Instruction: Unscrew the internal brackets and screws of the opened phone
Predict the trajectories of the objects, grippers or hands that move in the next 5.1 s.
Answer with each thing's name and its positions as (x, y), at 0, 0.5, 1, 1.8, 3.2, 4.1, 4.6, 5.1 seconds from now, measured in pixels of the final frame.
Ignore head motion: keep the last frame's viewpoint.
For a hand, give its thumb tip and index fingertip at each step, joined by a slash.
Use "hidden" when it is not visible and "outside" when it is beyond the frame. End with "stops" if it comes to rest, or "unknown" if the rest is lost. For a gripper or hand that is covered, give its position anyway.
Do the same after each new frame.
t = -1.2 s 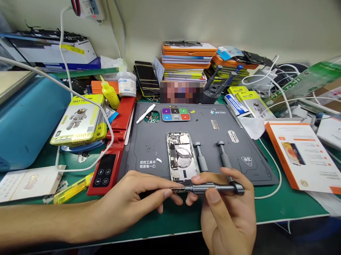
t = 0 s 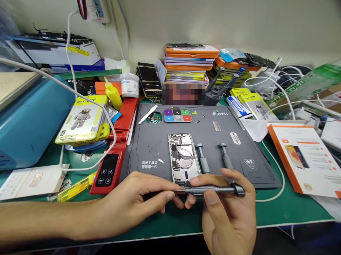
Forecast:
gray precision screwdriver with ringed grip: (213, 190) (206, 192) (246, 201) (202, 173) (193, 179) (195, 179) (195, 181) (196, 182)
left hand: (175, 195)/(192, 198) (180, 210)/(190, 206) (175, 234)/(184, 229) (175, 223)/(180, 214) (178, 226)/(178, 217) (179, 224)/(179, 215) stops
right hand: (212, 186)/(224, 173) (209, 187)/(217, 168) (211, 181)/(268, 181) (189, 171)/(200, 150) (200, 184)/(205, 162) (197, 180)/(202, 157) (194, 184)/(197, 162) (198, 185)/(202, 164)

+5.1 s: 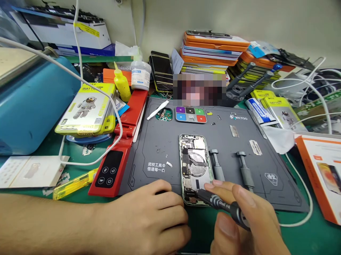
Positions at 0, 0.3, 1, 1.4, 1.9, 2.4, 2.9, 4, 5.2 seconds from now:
gray precision screwdriver with ringed grip: (221, 205) (222, 208) (219, 205) (220, 204) (220, 202) (220, 201) (219, 203) (232, 172) (230, 175)
gray precision screwdriver: (246, 172) (246, 172) (246, 172) (246, 172) (246, 172) (246, 172) (246, 172) hidden (266, 173)
left hand: (187, 246)/(188, 231) (187, 248)/(188, 234) (187, 246)/(186, 234) (187, 249)/(188, 235) (187, 248)/(189, 236) (187, 246)/(188, 234) (189, 249)/(189, 236) (178, 232)/(189, 230) (181, 229)/(188, 226)
right hand: (217, 204)/(238, 187) (215, 205)/(227, 187) (215, 201)/(226, 184) (208, 206)/(221, 184) (220, 207)/(233, 179) (223, 208)/(242, 188) (215, 199)/(237, 188) (230, 166)/(229, 155) (252, 171)/(257, 164)

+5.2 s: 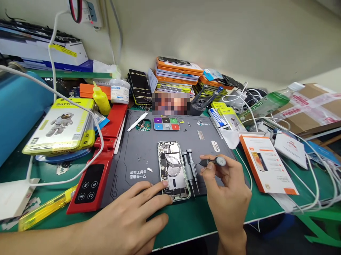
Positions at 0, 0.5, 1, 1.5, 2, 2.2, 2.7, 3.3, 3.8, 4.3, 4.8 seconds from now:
gray precision screwdriver: (188, 170) (188, 170) (188, 170) (188, 170) (188, 170) (189, 172) (164, 138) (161, 146) (202, 189) (189, 192) (184, 193)
gray precision screwdriver: (213, 162) (208, 161) (214, 158) (207, 162) (195, 157) stops
right hand: (208, 162)/(211, 157) (204, 163)/(204, 152) (210, 162)/(217, 145) (198, 156)/(199, 150) (183, 157)/(188, 162) (185, 155)/(188, 162) (166, 143)/(162, 142) (166, 150)/(158, 144) (217, 180)/(220, 161) (200, 182)/(198, 162) (193, 184)/(192, 164)

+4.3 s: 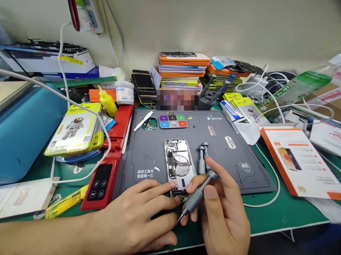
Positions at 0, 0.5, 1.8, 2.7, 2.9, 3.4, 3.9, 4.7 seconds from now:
gray precision screwdriver: (198, 194) (193, 196) (196, 194) (194, 193) (194, 193) (194, 192) (195, 191) (212, 188)
left hand: (180, 238)/(180, 217) (175, 224)/(178, 217) (175, 227)/(177, 214) (167, 217)/(178, 212) (168, 217)/(176, 214) (172, 222)/(176, 213) (172, 222)/(175, 214) (171, 227)/(174, 215)
right hand: (211, 183)/(207, 160) (202, 185)/(200, 163) (191, 188)/(206, 166) (189, 189)/(204, 166) (188, 189)/(203, 165) (189, 189)/(202, 165) (189, 189)/(202, 164) (196, 182)/(228, 167)

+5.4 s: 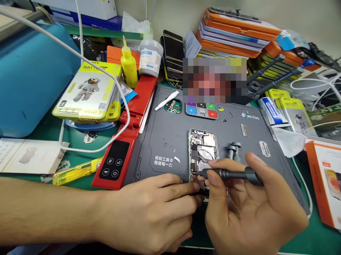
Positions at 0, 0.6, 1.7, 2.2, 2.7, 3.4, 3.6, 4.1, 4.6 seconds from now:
gray precision screwdriver: (230, 175) (232, 175) (231, 175) hidden hidden (224, 181) (224, 185) (230, 188) (237, 191)
left hand: (192, 227)/(184, 217) (191, 227)/(185, 218) (192, 227)/(186, 218) (192, 230)/(186, 220) (192, 229)/(185, 219) (192, 230)/(186, 219) (193, 230)/(186, 218) (187, 199)/(199, 186) (146, 144)/(159, 147)
right hand: (206, 169)/(229, 149) (207, 169)/(245, 147) (204, 171)/(236, 149) unknown

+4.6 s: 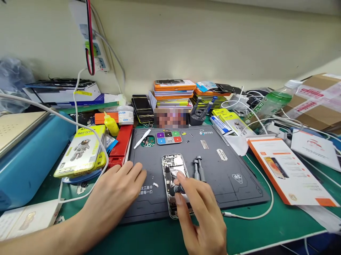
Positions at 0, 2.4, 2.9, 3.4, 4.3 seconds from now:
gray precision screwdriver: (177, 189) hidden (194, 222) (186, 220) (187, 218)
left hand: (126, 177)/(139, 177) (162, 224)/(172, 223) (157, 203)/(171, 204) (158, 220)/(167, 204) (157, 217)/(167, 204)

